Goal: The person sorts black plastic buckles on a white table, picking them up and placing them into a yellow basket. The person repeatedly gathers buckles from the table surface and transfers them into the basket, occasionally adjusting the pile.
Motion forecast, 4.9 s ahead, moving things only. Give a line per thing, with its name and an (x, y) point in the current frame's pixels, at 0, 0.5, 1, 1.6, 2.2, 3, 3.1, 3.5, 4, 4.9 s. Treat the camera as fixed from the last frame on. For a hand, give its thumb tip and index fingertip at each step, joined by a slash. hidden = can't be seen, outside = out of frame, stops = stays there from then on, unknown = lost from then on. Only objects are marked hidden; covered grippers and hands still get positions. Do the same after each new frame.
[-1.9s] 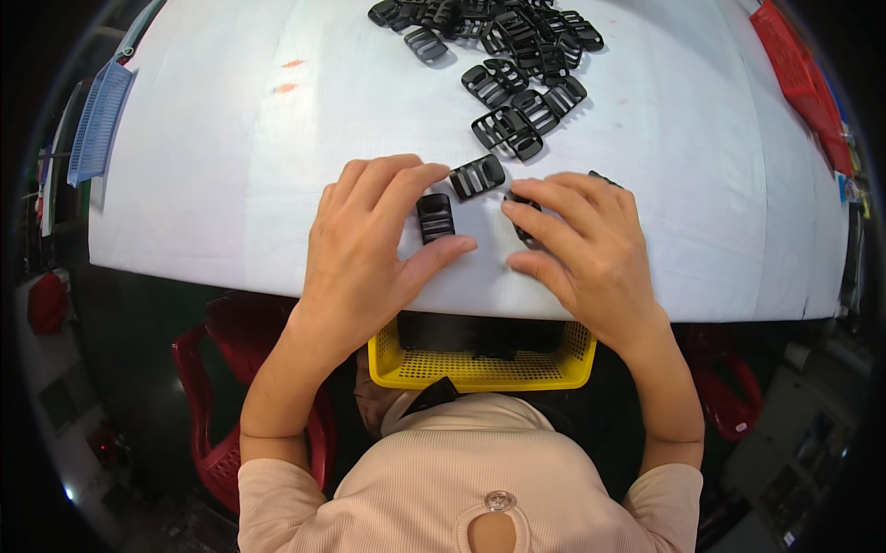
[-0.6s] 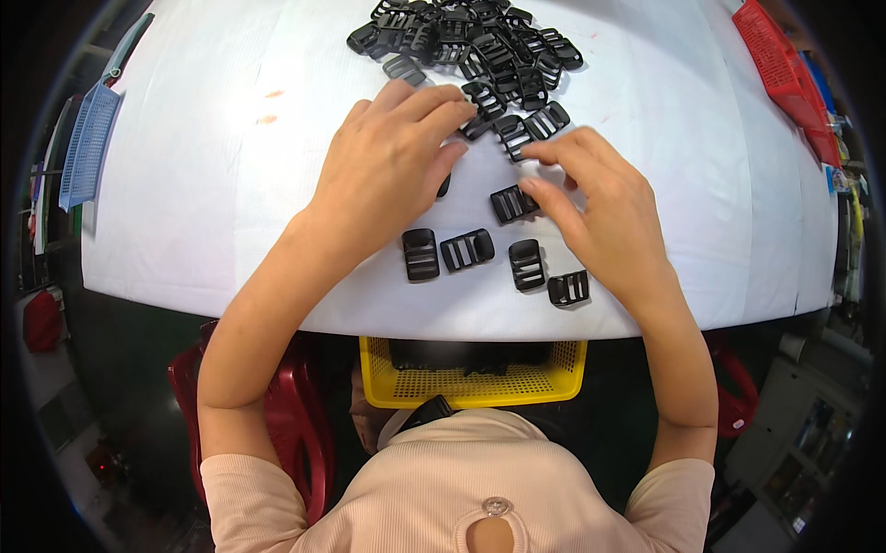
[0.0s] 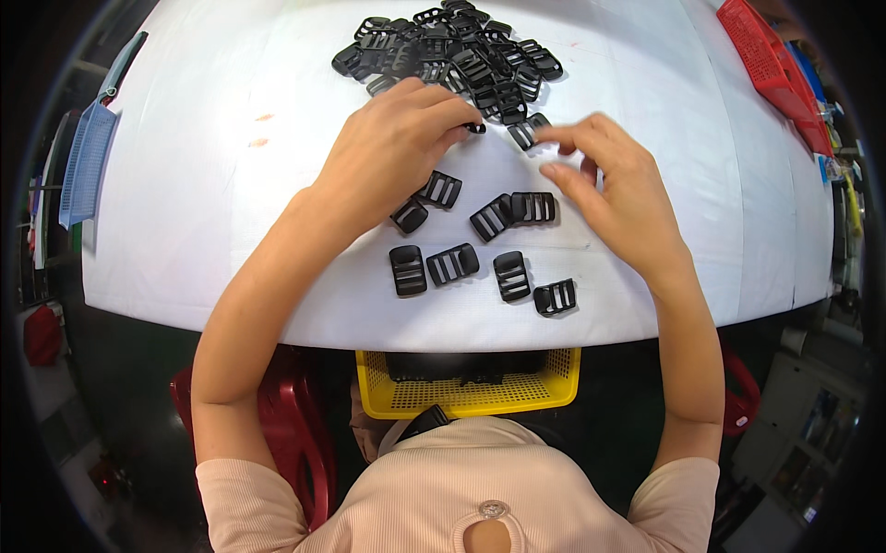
black plastic buckle: (533, 207) (533, 207) (533, 207) (533, 207) (533, 207) (533, 207) (533, 207) (526, 253) hidden hidden
black plastic buckle: (529, 131) (555, 228) (555, 228) (555, 228) (555, 228) (555, 228) (555, 228) hidden hidden hidden
black plastic buckle: hidden hidden (470, 121) (479, 156) (479, 156) (479, 156) (479, 156) hidden hidden hidden
black plastic buckle: hidden hidden (502, 112) (542, 158) (542, 158) (542, 158) (542, 158) hidden hidden hidden
black plastic buckle: hidden hidden hidden (531, 89) (613, 168) (603, 171) (580, 182) hidden hidden hidden
left hand: (455, 133)/(466, 113) (466, 116)/(498, 84) (459, 124)/(448, 112) (441, 139)/(444, 119) (365, 254)/(373, 236) (421, 320)/(361, 197) (425, 324)/(361, 198) (472, 305)/(484, 150) (453, 409)/(478, 302) (414, 188)/(441, 148)
right hand: (547, 169)/(547, 149) (510, 126)/(521, 107) (530, 129)/(531, 114) (552, 103)/(539, 87) (577, 309)/(577, 283) (603, 217)/(612, 161) (587, 224)/(593, 161) (481, 216)/(476, 134) (528, 380)/(508, 316) (498, 177)/(488, 142)

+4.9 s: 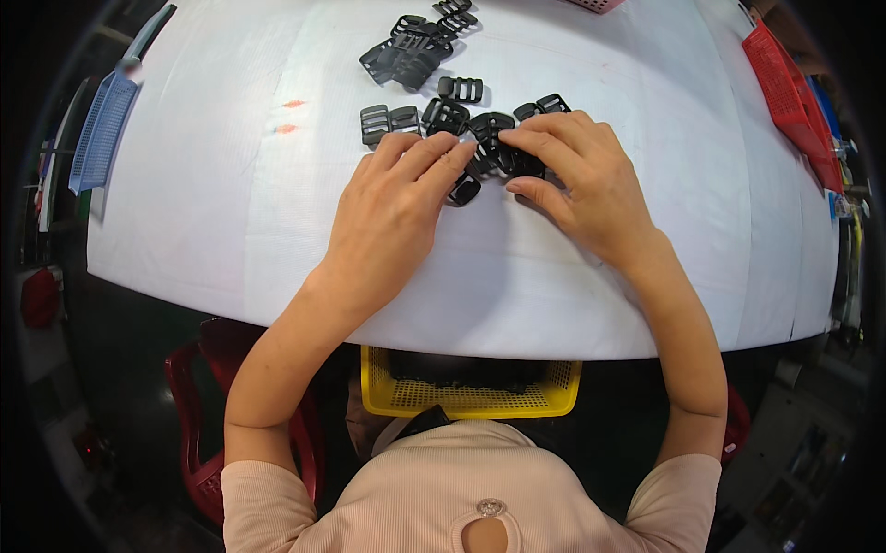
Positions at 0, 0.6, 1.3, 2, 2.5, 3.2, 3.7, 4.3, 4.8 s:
black plastic buckle: hidden (517, 207) (522, 258) stops
black plastic buckle: hidden hidden (567, 235) (578, 265) stops
black plastic buckle: hidden (475, 216) (473, 232) (471, 247) stops
black plastic buckle: hidden hidden (571, 171) (580, 174) (581, 227) stops
black plastic buckle: hidden hidden hidden hidden hidden (527, 126) (468, 168) stops
left hand: (438, 183)/(470, 146) (451, 238)/(471, 202) (493, 189)/(506, 158) (500, 148)/(504, 126) (538, 149)/(547, 135) (526, 139)/(538, 121) (444, 133)/(461, 113) (440, 147)/(453, 114) (426, 117)/(432, 103)
right hand: (522, 181)/(516, 145) (529, 236)/(527, 203) (579, 250)/(568, 217) (585, 189)/(593, 164) (581, 155)/(583, 131) (597, 136)/(591, 128) (554, 172)/(552, 156) (528, 137)/(522, 136) (506, 111)/(496, 90)

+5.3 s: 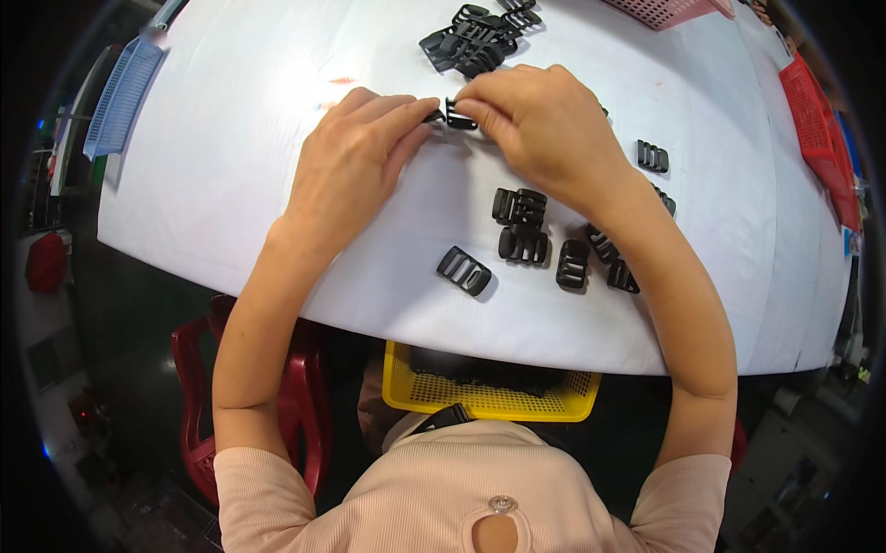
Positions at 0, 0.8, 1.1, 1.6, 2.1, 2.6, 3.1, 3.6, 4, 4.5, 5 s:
black plastic buckle: (464, 271) (464, 271) (464, 271) (464, 271) (478, 274) (488, 290) (487, 295) hidden hidden hidden hidden
black plastic buckle: (529, 209) (534, 207) (530, 210) (547, 178) (547, 178) (540, 190) hidden hidden hidden hidden hidden
black plastic buckle: (432, 116) (432, 167) (432, 167) (432, 167) (432, 187) (449, 217) (455, 256) hidden hidden hidden hidden
black plastic buckle: (461, 115) (481, 117) (481, 117) (481, 117) (481, 117) (503, 164) hidden hidden hidden hidden hidden
black plastic buckle: hidden (534, 105) (534, 105) (534, 105) (534, 105) (527, 154) hidden hidden hidden hidden hidden
black plastic buckle: hidden (589, 112) (589, 112) (589, 112) (582, 132) hidden hidden hidden hidden hidden hidden
black plastic buckle: hidden hidden hidden hidden hidden hidden hidden hidden hidden (538, 222) (543, 249)
left hand: (420, 143)/(427, 108) (433, 228)/(454, 182) (446, 244)/(475, 202) (444, 274)/(433, 148) (447, 286)/(464, 116) (465, 311)/(496, 137) (432, 350)/(441, 164) (476, 393)/(545, 263) (473, 113)/(495, 66) (545, 66)/(568, 92) (519, 236)/(547, 213)
right hand: (460, 113)/(473, 110) (550, 229)/(550, 183) (552, 215)/(549, 186) (656, 119)/(636, 94) (553, 95)/(518, 82) (554, 146)/(507, 134) (688, 208)/(639, 151) (547, 357)/(546, 248) (610, 380)/(574, 331) (618, 218)/(613, 193) (594, 201)/(594, 181)

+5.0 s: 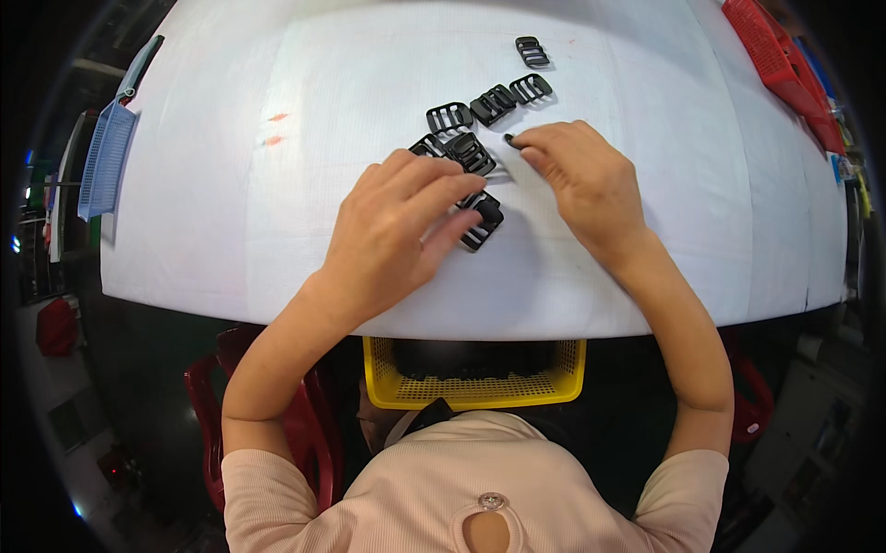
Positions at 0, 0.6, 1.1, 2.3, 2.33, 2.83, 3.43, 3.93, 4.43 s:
black plastic buckle: (480, 221) (487, 280) stops
black plastic buckle: hidden hidden hidden (511, 270) (511, 272) (549, 260) (544, 254) stops
black plastic buckle: (514, 141) (546, 184) stops
black plastic buckle: hidden (510, 138) hidden (569, 145) stops
black plastic buckle: hidden (420, 160) (420, 160) (420, 160) (420, 160) (428, 151) (432, 187) (432, 187) hidden
black plastic buckle: (493, 105) (493, 105) (493, 105) (493, 105) (493, 105) (493, 105) (512, 103) (521, 124) (519, 131)
black plastic buckle: (530, 90) (530, 90) (530, 90) (530, 90) (530, 90) (530, 90) (525, 91) (521, 91) (493, 77)
left hand: (455, 214)/(475, 184) (434, 251)/(448, 204) (433, 241)/(453, 209) (500, 260)/(511, 253) (499, 261)/(510, 255) (452, 201)/(445, 174) (431, 145)/(433, 117) (425, 120)/(431, 103) (509, 134)/(512, 115)
right hand: (530, 163)/(525, 144) (519, 147)/(517, 122) (490, 182)/(481, 144) (556, 280)/(547, 258) (555, 284)/(547, 263) (571, 268)/(586, 255) (525, 123)/(517, 96) (528, 94)/(523, 87) (549, 92)/(541, 75)

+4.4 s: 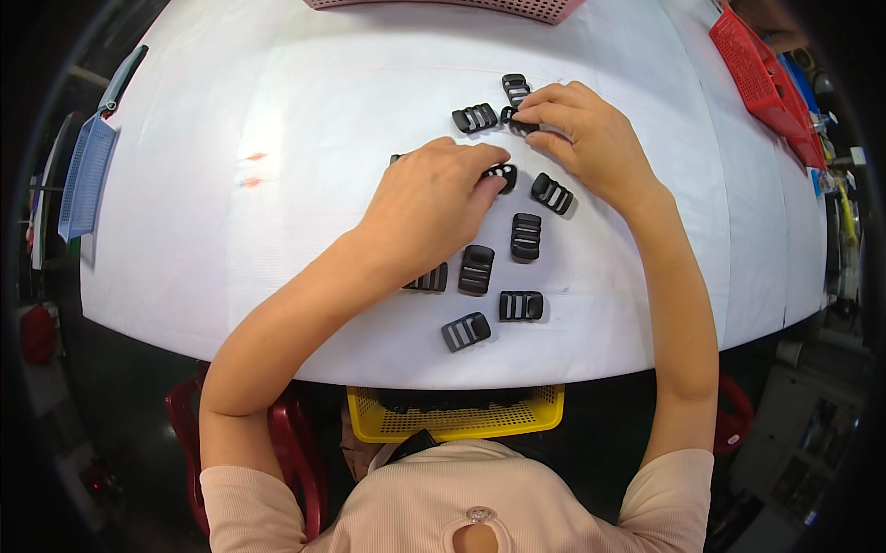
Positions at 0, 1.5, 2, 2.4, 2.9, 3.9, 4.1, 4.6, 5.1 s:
yellow plastic basket: (455, 406) (455, 406) (455, 406) (454, 353) (548, 423) hidden hidden hidden (248, 107)
black plastic buckle: (526, 235) (520, 257) hidden hidden hidden hidden hidden hidden hidden
black plastic buckle: (552, 194) (535, 248) hidden hidden hidden hidden hidden hidden hidden
black plastic buckle: (498, 177) (482, 209) hidden hidden hidden hidden hidden hidden hidden
black plastic buckle: (475, 119) (418, 184) hidden hidden hidden hidden hidden hidden hidden
left hand: (488, 180)/(492, 159) (389, 211)/(407, 150) (353, 423)/(358, 385) (376, 375)/(370, 335) (454, 439)/(476, 386) (473, 122)/(487, 130) (486, 134)/(497, 137) (484, 137)/(496, 135) (520, 242)/(526, 236)
right hand: (531, 134)/(524, 116) (463, 181)/(429, 166) (522, 426)/(493, 397) (549, 367)/(555, 350) (618, 468)/(616, 450) unknown

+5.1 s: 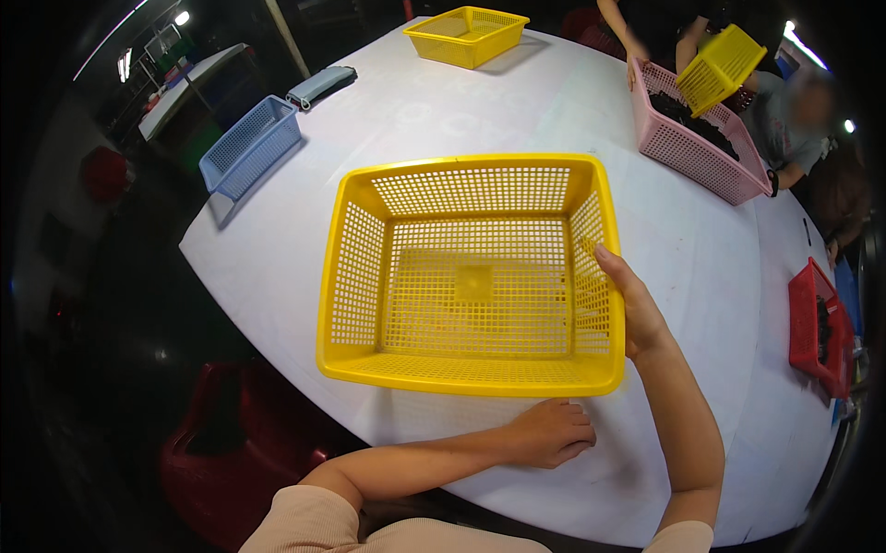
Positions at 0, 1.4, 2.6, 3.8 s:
yellow plastic basket: (472, 276) (293, 135) (343, 193) (325, 196)
blue plastic basket: (251, 148) (251, 148) (270, 177) (319, 188)
yellow plastic basket: (467, 36) (467, 36) (467, 36) (485, 85)
left hand: (583, 441)/(588, 438) (225, 201)/(230, 187) (233, 216)/(235, 219) (269, 236)/(248, 229)
right hand: (603, 247)/(568, 247) (592, 390)/(580, 411) (428, 198)/(439, 191) (516, 132)/(521, 120)

